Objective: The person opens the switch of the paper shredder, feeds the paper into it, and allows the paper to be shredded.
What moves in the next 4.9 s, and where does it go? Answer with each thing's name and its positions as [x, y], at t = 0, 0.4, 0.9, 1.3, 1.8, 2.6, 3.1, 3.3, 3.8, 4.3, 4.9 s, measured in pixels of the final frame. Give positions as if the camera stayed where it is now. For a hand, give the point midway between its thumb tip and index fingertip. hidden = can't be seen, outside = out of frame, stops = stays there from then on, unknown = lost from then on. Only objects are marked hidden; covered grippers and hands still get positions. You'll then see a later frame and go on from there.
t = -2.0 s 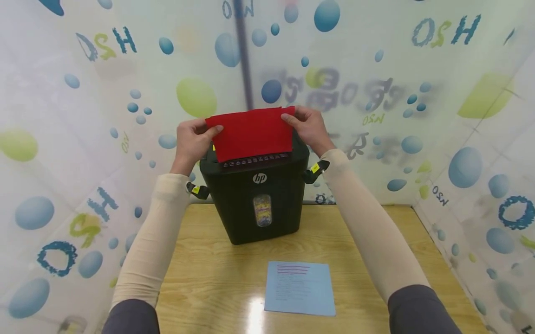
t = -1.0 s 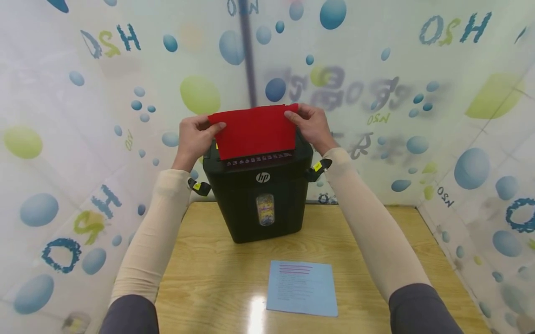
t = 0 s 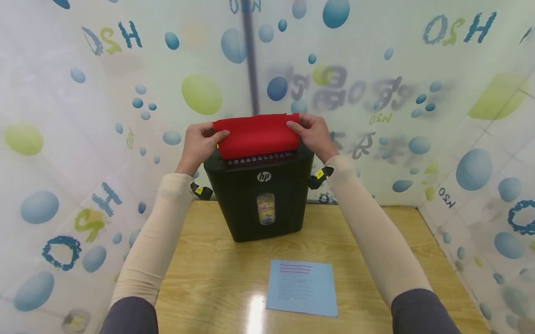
red paper sheet: [257, 136] [256, 136] [255, 136] [257, 137] [256, 138] [257, 142] [257, 145] [257, 149] [257, 152] [257, 152] hidden
left hand: [223, 128] [221, 127] [221, 126] [223, 132] [224, 134] [223, 137] [226, 138] [226, 135] [226, 135] [223, 143] [209, 164]
right hand: [282, 121] [280, 122] [281, 126] [282, 129] [282, 130] [281, 135] [279, 134] [277, 133] [278, 135] [287, 140] [317, 156]

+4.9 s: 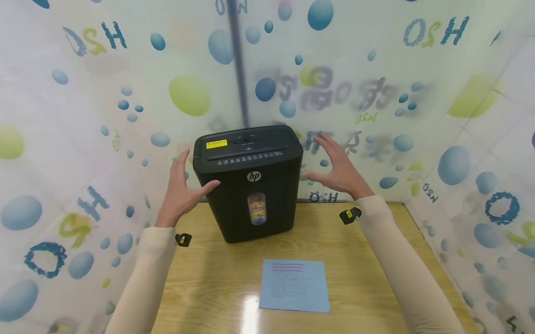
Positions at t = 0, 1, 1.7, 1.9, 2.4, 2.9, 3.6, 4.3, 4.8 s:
left hand: [198, 165] [214, 215] [242, 243] [254, 254] [274, 276] [276, 282] [277, 282] [267, 267] [263, 267]
right hand: [305, 155] [322, 209] [317, 243] [314, 253] [306, 275] [305, 280] [308, 271] [311, 276] [313, 271]

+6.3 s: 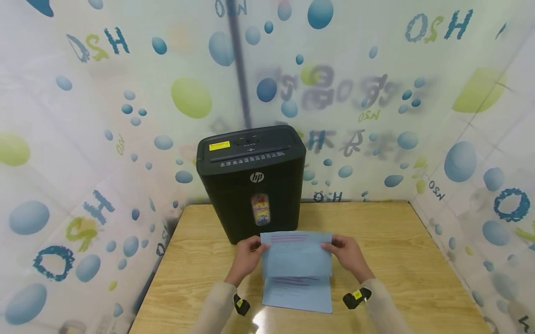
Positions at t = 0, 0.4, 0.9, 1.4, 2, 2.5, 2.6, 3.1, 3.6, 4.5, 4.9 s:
blue paper sheet with pink header lines: [297, 255] [293, 241] [286, 218] [280, 197] [270, 169] [258, 142] [256, 139] [249, 132] [249, 134] [250, 139] [248, 140]
left hand: [264, 245] [260, 233] [252, 212] [244, 192] [229, 164] [216, 135] [214, 131] [208, 122] [211, 126] [212, 139] [209, 142]
right hand: [318, 244] [316, 231] [311, 209] [306, 185] [298, 155] [288, 128] [287, 124] [276, 117] [275, 122] [275, 127] [274, 132]

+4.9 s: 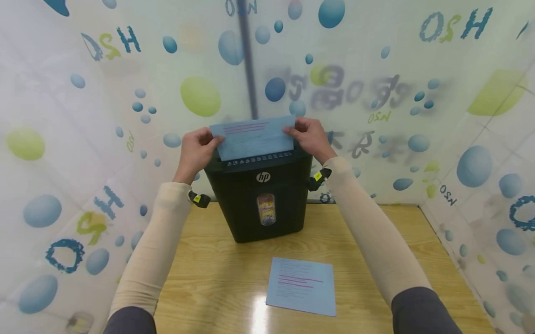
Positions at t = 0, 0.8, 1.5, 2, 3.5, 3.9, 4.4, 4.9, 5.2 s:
blue paper sheet with pink header lines: [255, 139] [256, 141] [257, 144] [257, 150] hidden hidden hidden hidden hidden
left hand: [216, 141] [219, 143] [219, 149] [225, 141] [216, 162] [216, 184] [224, 211] [240, 237] [254, 250]
right hand: [282, 132] [286, 135] [282, 138] [277, 134] [309, 151] [334, 171] [343, 203] [342, 231] [337, 246]

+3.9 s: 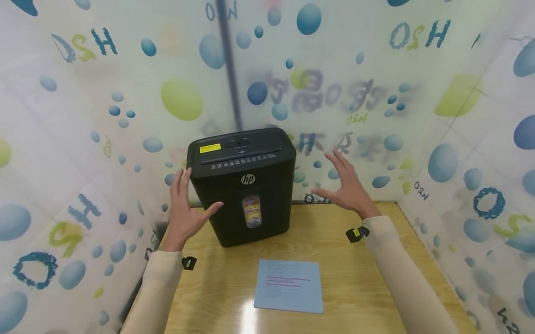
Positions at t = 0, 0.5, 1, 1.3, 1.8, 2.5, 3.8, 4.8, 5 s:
left hand: [200, 187] [209, 214] [225, 241] [240, 253] [262, 271] [270, 284] [273, 285] [262, 270] [261, 269]
right hand: [316, 171] [325, 202] [325, 229] [321, 244] [307, 268] [303, 282] [301, 269] [305, 272] [306, 271]

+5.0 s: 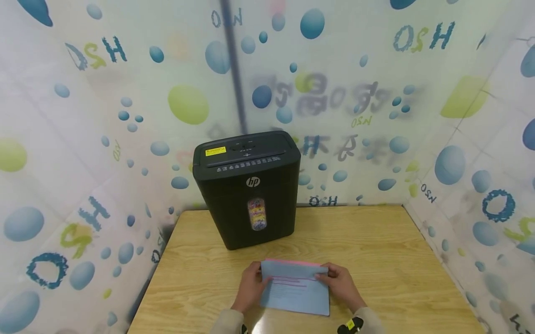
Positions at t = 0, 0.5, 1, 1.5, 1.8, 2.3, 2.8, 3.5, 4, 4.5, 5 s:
blue paper sheet with pink middle lines: [295, 287] [296, 284] [296, 271] [291, 253] [289, 245] [285, 225] [278, 210] [272, 185] [265, 165] [256, 150] [247, 138]
left hand: [266, 272] [265, 272] [263, 263] [256, 249] [256, 240] [249, 222] [242, 208] [235, 179] [228, 160] [217, 143] [210, 131]
right hand: [311, 274] [315, 269] [314, 257] [312, 242] [310, 232] [309, 214] [303, 200] [297, 172] [293, 151] [283, 132] [273, 122]

